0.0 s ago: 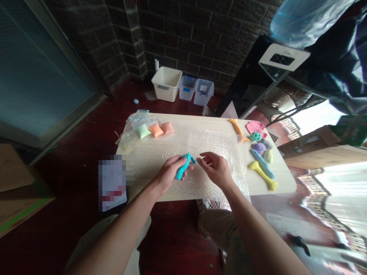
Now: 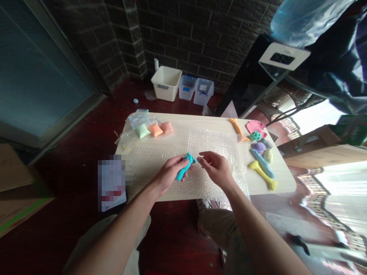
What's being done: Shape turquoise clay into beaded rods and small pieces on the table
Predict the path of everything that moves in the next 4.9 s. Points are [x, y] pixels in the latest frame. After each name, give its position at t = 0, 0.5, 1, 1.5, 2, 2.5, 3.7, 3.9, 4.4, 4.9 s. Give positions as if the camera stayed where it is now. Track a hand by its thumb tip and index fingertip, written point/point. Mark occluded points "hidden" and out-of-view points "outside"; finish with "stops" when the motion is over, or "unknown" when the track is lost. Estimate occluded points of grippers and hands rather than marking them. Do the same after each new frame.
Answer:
large turquoise clay lump: [184, 168] [188, 167] [186, 167] [188, 171] [187, 168] [184, 169] [187, 185] [193, 195] [196, 209] [201, 224]
left hand: [191, 159]/[192, 164] [199, 173]/[197, 161] [197, 171]/[196, 163] [196, 172]/[199, 168] [193, 169]/[195, 167] [195, 172]/[194, 166] [194, 190]/[197, 175] [201, 199]/[203, 189] [187, 198]/[189, 195] [199, 220]/[203, 217]
right hand: [198, 158]/[198, 156] [197, 169]/[194, 161] [198, 169]/[194, 164] [195, 171]/[196, 168] [195, 174]/[190, 167] [196, 170]/[195, 166] [191, 194]/[192, 181] [194, 211]/[198, 194] [178, 212]/[187, 199] [202, 240]/[204, 222]

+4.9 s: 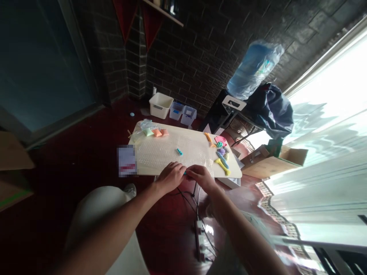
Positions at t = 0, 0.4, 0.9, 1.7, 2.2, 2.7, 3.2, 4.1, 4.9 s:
large turquoise clay lump: [185, 173] [190, 178] [189, 164] [187, 160] [185, 164] [185, 161] stops
left hand: [184, 174]/[186, 173] [187, 180]/[188, 179] [187, 167]/[188, 167] [186, 165]/[187, 161] [186, 167]/[183, 168] [187, 166]/[184, 167] [184, 164]/[183, 167] [185, 166]/[187, 163] [184, 164]/[186, 164]
right hand: [186, 170]/[187, 172] [191, 178]/[190, 178] [188, 166]/[188, 166] [187, 164]/[186, 163] [185, 169]/[185, 167] [186, 165]/[187, 165] [186, 165]/[184, 162] [186, 165]/[187, 165] [188, 160]/[189, 162]

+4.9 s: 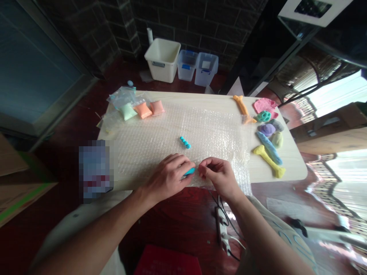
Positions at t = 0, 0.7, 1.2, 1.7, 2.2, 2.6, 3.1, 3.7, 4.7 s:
large turquoise clay lump: [189, 172] [163, 139] [161, 138] [162, 137] [158, 138] stops
small turquoise clay piece: hidden [206, 161] [205, 160] [204, 163] [200, 164] [195, 166] [194, 164] [198, 166] [194, 159]
left hand: [192, 172]/[194, 171] [169, 147]/[175, 141] [163, 139]/[166, 133] [172, 144]/[173, 145] [200, 174]/[201, 164] [195, 170]/[201, 162] [195, 167]/[199, 162] [199, 165]/[198, 164] [195, 160]/[196, 155]
right hand: [198, 167]/[200, 169] [208, 157]/[205, 157] [208, 156]/[204, 156] [206, 157]/[203, 163] [198, 169]/[199, 162] [200, 164]/[194, 164] [199, 164]/[197, 162] [200, 171]/[197, 165] [197, 166]/[190, 156]

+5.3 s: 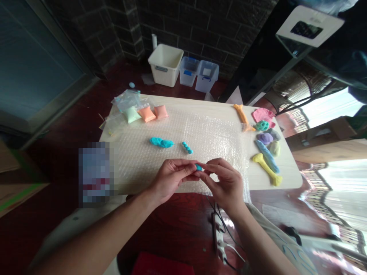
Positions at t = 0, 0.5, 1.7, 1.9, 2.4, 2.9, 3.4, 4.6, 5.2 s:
left hand: [198, 166]/[199, 162] [201, 171]/[203, 167] [201, 171]/[200, 173] [201, 171]/[201, 162] [199, 167]/[199, 163] [200, 170]/[196, 161] [197, 167]/[199, 165] [195, 172]/[201, 165] [196, 162]/[197, 159]
right hand: [199, 173]/[198, 167] [200, 173]/[198, 168] [199, 175]/[195, 168] [201, 175]/[197, 163] [202, 174]/[196, 168] [199, 176]/[192, 165] [201, 173]/[195, 167] [197, 169]/[193, 166] [189, 171]/[192, 160]

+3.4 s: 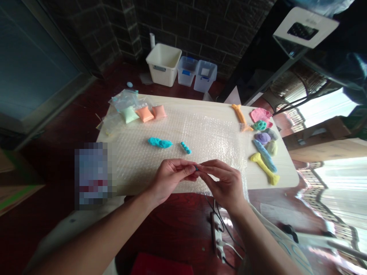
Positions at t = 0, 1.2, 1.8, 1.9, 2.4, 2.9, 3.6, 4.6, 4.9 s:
beaded turquoise clay rod: [185, 147] [185, 147] [185, 147] [185, 147] [186, 148] [209, 150] [221, 155] [220, 148] [219, 147]
small turquoise clay piece: [197, 168] hidden [193, 166] [185, 160] [175, 155] [188, 158] [197, 161] [195, 169] [191, 164]
left hand: [196, 168]/[197, 166] [193, 173]/[200, 165] [195, 163]/[195, 159] [187, 157]/[187, 154] [173, 146]/[182, 154] [192, 164]/[188, 156] [196, 161]/[201, 154] [198, 163]/[198, 170] [194, 160]/[198, 161]
right hand: [200, 173]/[194, 168] [196, 170]/[192, 167] [188, 172]/[191, 160] [190, 163]/[193, 149] [188, 155]/[187, 152] [201, 155]/[203, 147] [212, 167]/[212, 160] [214, 159]/[215, 157] [213, 157]/[215, 156]

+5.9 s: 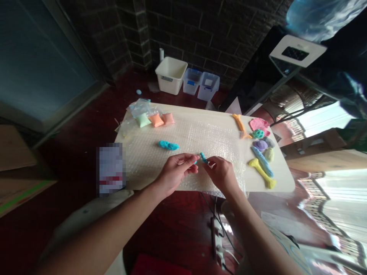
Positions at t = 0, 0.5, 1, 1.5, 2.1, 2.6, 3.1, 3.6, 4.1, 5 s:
right hand: [204, 163]/[205, 164] [196, 166]/[191, 158] [202, 165]/[197, 156] [201, 166]/[199, 158] [201, 166]/[198, 160] [202, 166]/[197, 161] [200, 165]/[197, 160] [199, 165]/[194, 159] [195, 162]/[195, 162] [199, 166]/[194, 160]

